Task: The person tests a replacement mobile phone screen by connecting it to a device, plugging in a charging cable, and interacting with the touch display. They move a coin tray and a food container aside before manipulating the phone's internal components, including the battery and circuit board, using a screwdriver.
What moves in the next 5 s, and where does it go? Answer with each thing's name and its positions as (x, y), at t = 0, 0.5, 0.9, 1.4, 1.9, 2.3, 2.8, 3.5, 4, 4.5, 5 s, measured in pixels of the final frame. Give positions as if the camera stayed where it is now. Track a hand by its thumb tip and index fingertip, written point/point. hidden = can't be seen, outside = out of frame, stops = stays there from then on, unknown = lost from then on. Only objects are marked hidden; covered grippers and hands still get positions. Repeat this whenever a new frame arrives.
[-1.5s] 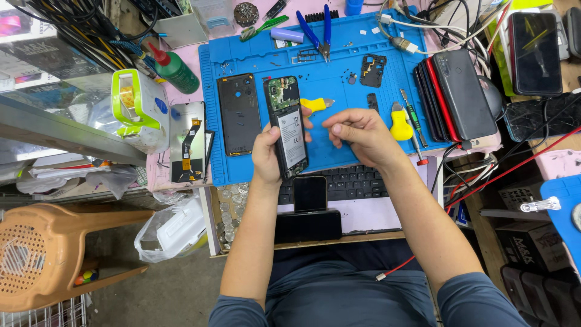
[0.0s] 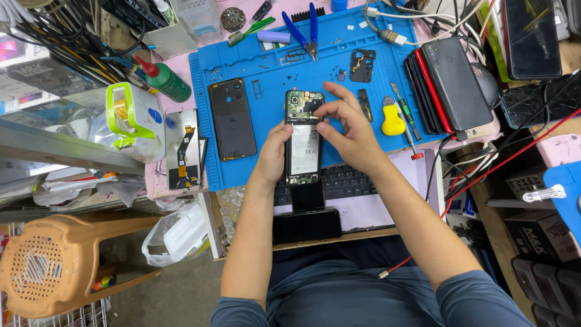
left hand: (288, 126)/(310, 119) (293, 127)/(312, 121) (295, 128)/(315, 121) (295, 127)/(315, 122) (295, 127)/(315, 123) (296, 127)/(316, 124) (297, 130)/(318, 124) stops
right hand: (320, 127)/(317, 115) (318, 128)/(317, 119) (318, 128)/(317, 118) (318, 129)/(317, 118) (318, 129)/(317, 119) (318, 129)/(318, 119) (320, 130)/(320, 121) (319, 131)/(320, 121) (317, 133)/(323, 125) stops

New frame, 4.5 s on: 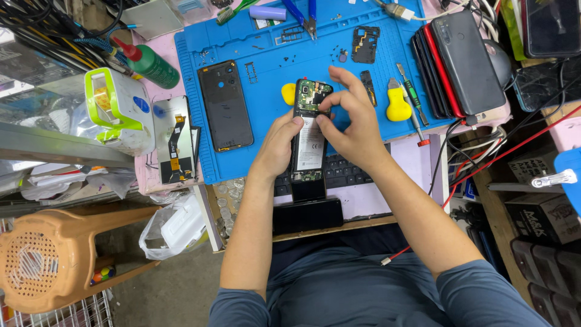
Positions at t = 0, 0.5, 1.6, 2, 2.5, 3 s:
opened phone with exposed battery and circuit board: (310, 131) (312, 131) (300, 126) (292, 119) (288, 120) (284, 121)
yellow-handled pry tool: (397, 103) (397, 103) (396, 97) (332, 164) (321, 172) (312, 177)
left hand: (298, 118)/(319, 112) (300, 119)/(321, 114) (284, 112)/(309, 98) (275, 107)/(293, 85) (270, 115)/(280, 82) (270, 125)/(253, 74)
right hand: (319, 119)/(324, 108) (322, 120)/(327, 110) (403, 101)/(404, 93) (337, 172)/(332, 150) (320, 182)/(323, 155) (305, 178)/(306, 150)

